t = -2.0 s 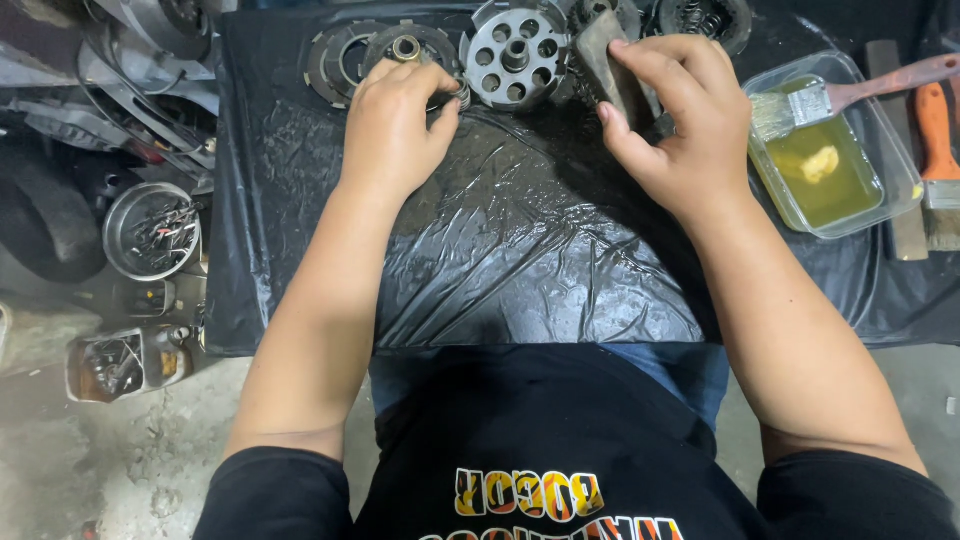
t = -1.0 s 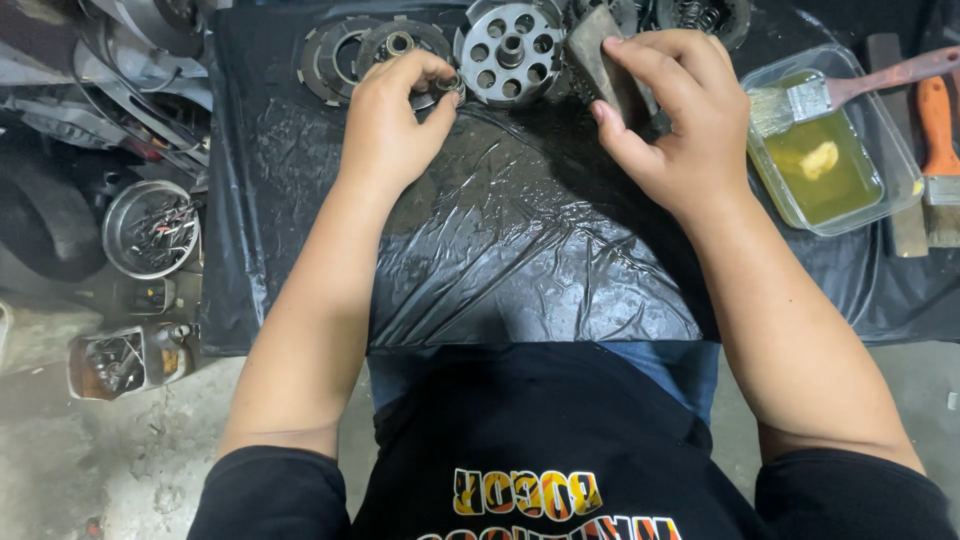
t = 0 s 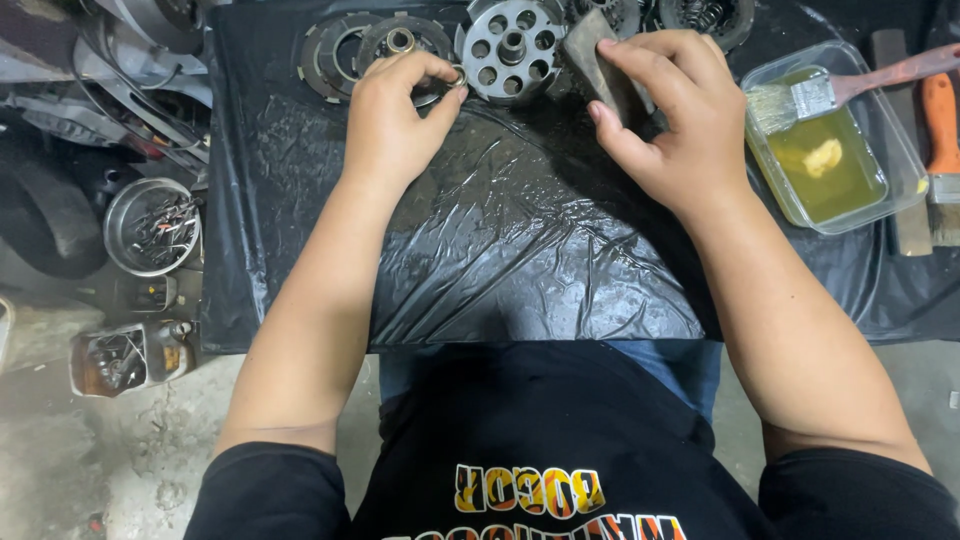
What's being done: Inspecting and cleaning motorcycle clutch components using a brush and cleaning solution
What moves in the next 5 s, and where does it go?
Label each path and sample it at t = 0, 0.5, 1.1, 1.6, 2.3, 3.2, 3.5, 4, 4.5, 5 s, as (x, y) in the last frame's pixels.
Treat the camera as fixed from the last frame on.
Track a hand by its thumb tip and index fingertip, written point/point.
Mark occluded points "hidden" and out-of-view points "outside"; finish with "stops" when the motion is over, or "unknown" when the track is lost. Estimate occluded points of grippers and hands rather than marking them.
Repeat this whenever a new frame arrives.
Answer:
wooden block wire brush: (602, 64) (602, 67) (606, 63) (612, 60) (623, 41) (636, 21) (636, 17) outside outside outside
small round metal nut: (454, 78) (449, 78) (455, 72) (457, 73) (459, 62) (461, 51) (460, 45) stops
left hand: (455, 98)/(448, 84) (449, 101)/(446, 85) (448, 98)/(445, 78) (430, 92)/(446, 69) (449, 90)/(451, 68) (458, 77)/(460, 56) (461, 71)/(462, 45) (466, 63)/(462, 27) (575, 148)/(580, 109) (712, 92)/(715, 88)
right hand: (597, 108)/(607, 46) (598, 109)/(605, 47) (603, 107)/(610, 45) (607, 100)/(618, 38) (618, 90)/(636, 24) (624, 69)/(640, 7) (625, 61)/outside outside outside outside

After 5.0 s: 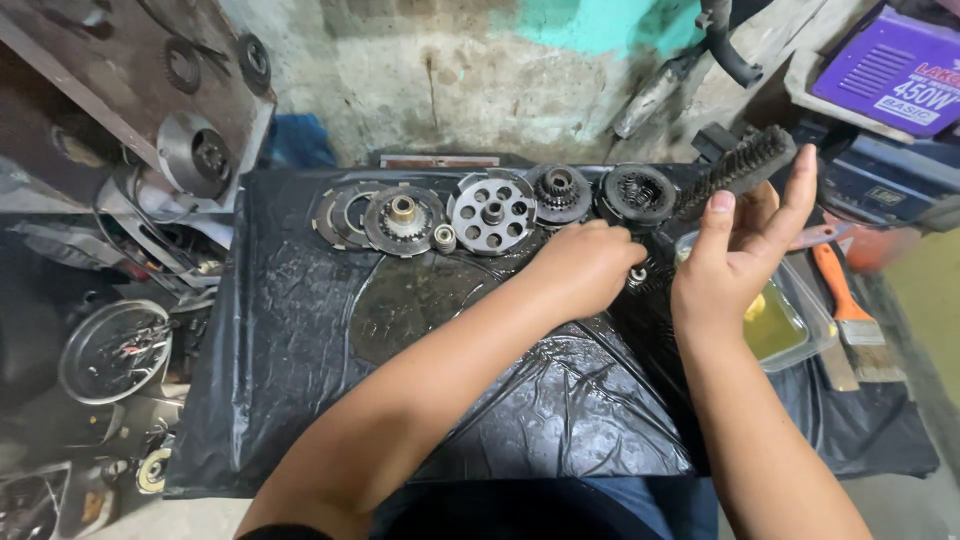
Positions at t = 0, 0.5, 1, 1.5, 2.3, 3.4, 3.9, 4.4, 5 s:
wooden block wire brush: (734, 175) (721, 180) (722, 175) (716, 178) (602, 211) (539, 246) (540, 247) (541, 248) (535, 241)
small round metal nut: (638, 274) hidden hidden hidden (508, 258) (502, 252) (496, 243) stops
left hand: (624, 268)/(626, 265) (640, 277)/(630, 270) (630, 277)/(618, 258) (625, 264)/(628, 260) (502, 261)/(503, 247) (499, 250)/(501, 229) (492, 240)/(495, 219) stops
right hand: (723, 201)/(808, 153) (707, 199)/(793, 162) (705, 194)/(789, 156) (702, 192)/(786, 154) (590, 243)/(626, 185) (545, 275)/(538, 223) (549, 273)/(545, 218) (551, 275)/(542, 226) (544, 265)/(536, 224)

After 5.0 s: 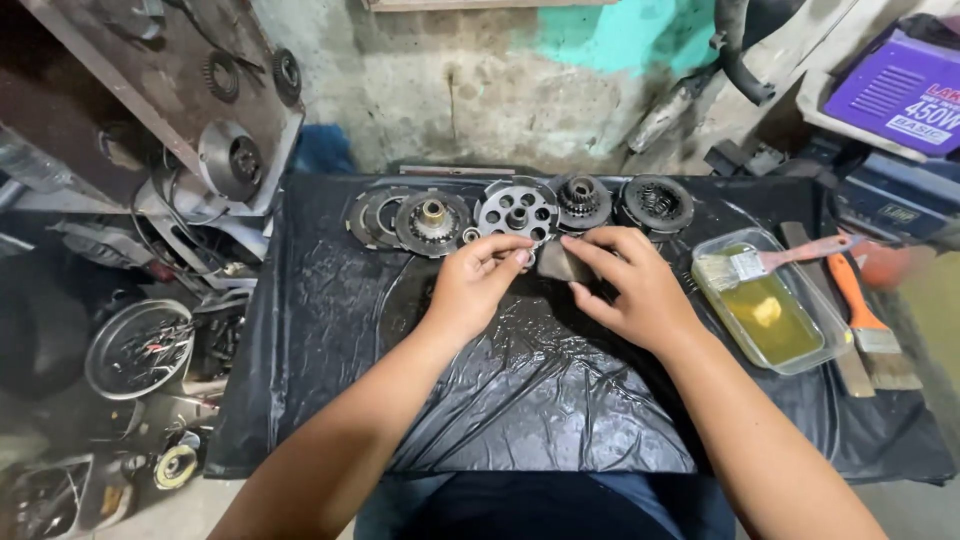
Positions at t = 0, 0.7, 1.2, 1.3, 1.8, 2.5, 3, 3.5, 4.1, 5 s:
wooden block wire brush: (566, 261) (563, 264) (557, 278) (557, 276) (573, 253) (565, 266) (570, 258) (569, 259) (562, 268) (576, 251)
left hand: (525, 255)/(532, 238) (524, 261)/(530, 247) (523, 261)/(528, 246) (523, 263)/(528, 249) (529, 270)/(533, 256) (531, 274)/(525, 248) (531, 273)/(531, 248) (530, 274)/(530, 250) (531, 278)/(526, 249) (521, 273)/(526, 258)

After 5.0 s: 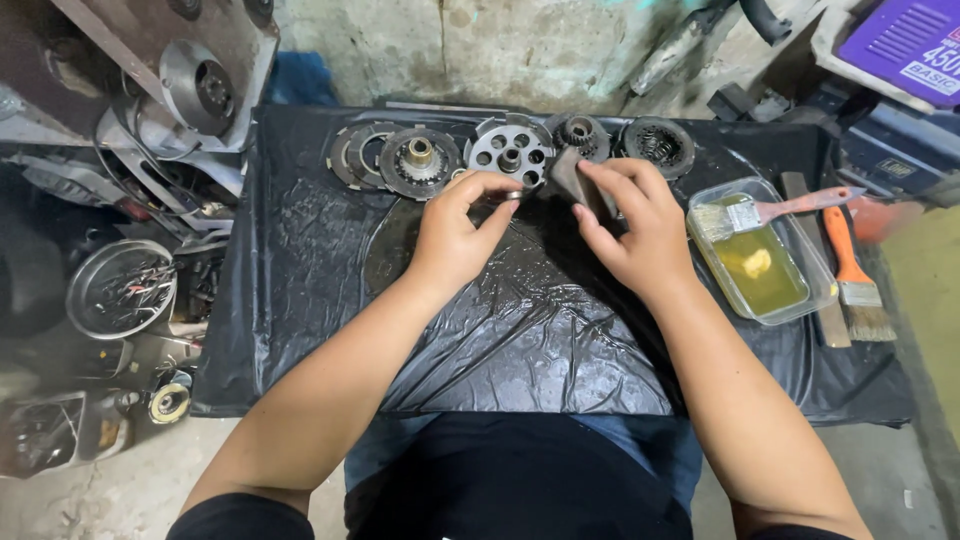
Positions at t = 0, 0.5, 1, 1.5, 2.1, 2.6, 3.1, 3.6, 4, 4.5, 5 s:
wooden block wire brush: (578, 181) (562, 199) (554, 209) (561, 208) (542, 218) (543, 220) (551, 217) (547, 215) (543, 217) (545, 216) (539, 224)
small round metal nut: (513, 195) (516, 194) (521, 209) (525, 209) (522, 222) (524, 224) (530, 222) (526, 223) stops
left hand: (515, 204)/(521, 188) (517, 208)/(517, 193) (519, 216)/(519, 204) (523, 219)/(523, 209) (525, 229)/(527, 220) (525, 230)/(527, 220) (523, 229)/(531, 221) (517, 230)/(524, 222) stops
right hand: (579, 205)/(580, 165) (568, 220)/(566, 180) (558, 229)/(550, 200) (562, 227)/(549, 184) (559, 230)/(544, 188) (561, 233)/(547, 192) (565, 231)/(551, 190) (559, 230)/(547, 192) (559, 230)/(544, 194) (559, 228)/(543, 193) (554, 235)/(538, 200)

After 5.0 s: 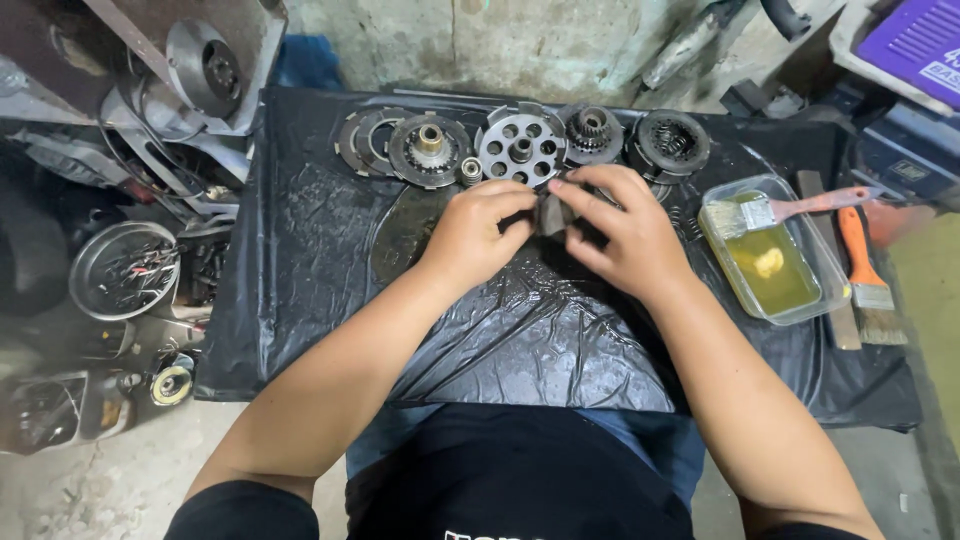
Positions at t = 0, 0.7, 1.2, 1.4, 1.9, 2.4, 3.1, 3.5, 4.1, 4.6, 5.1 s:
wooden block wire brush: (552, 213) (606, 173) (631, 151) (637, 150) (648, 149) (659, 150) (629, 162) (596, 186) (578, 199) stops
small round metal nut: (533, 214) (540, 208) (546, 215) (546, 217) (549, 224) (552, 231) (551, 219) stops
left hand: (525, 222)/(542, 210) (537, 218)/(545, 205) (543, 226)/(545, 215) (543, 228)/(546, 217) (544, 236)/(548, 226) (548, 241)/(552, 232) (545, 232)/(550, 222) stops
right hand: (567, 225)/(552, 189) (592, 200)/(620, 141) (633, 172)/(660, 126) (644, 171)/(666, 131) (685, 151)/(668, 124) (742, 151)/(651, 112) (679, 167)/(635, 134) (605, 208)/(607, 163) (573, 223)/(593, 173) (572, 226)/(591, 178) (568, 231)/(589, 180)

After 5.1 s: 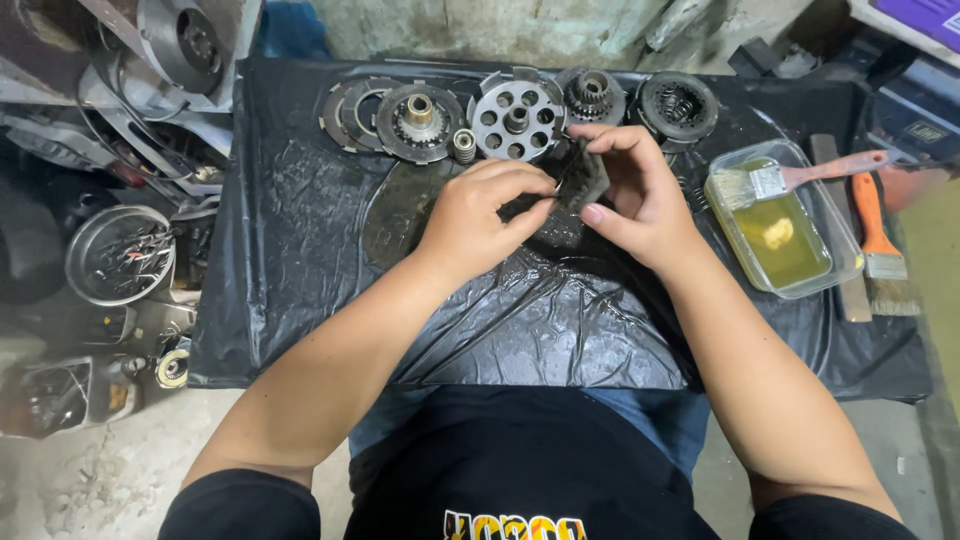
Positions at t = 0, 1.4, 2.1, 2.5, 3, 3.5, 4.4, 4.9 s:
wooden block wire brush: (582, 175) (582, 178) (575, 175) (571, 185) (617, 146) (594, 162) (554, 200) (551, 198)
small round metal nut: (557, 191) (554, 193) (546, 196) (546, 196) (548, 181) (526, 164) (532, 172) (531, 173)
left hand: (548, 203)/(553, 196) (545, 205)/(550, 200) (541, 203)/(547, 196) (542, 206)/(547, 197) (540, 199)/(540, 186) (524, 176)/(527, 146) (526, 179)/(533, 162) (525, 183)/(534, 165)
right hand: (571, 205)/(593, 149) (567, 216)/(585, 150) (557, 209)/(588, 146) (556, 217)/(582, 152) (602, 177)/(640, 115) (575, 205)/(608, 131) (546, 254)/(567, 175) (544, 248)/(569, 147)

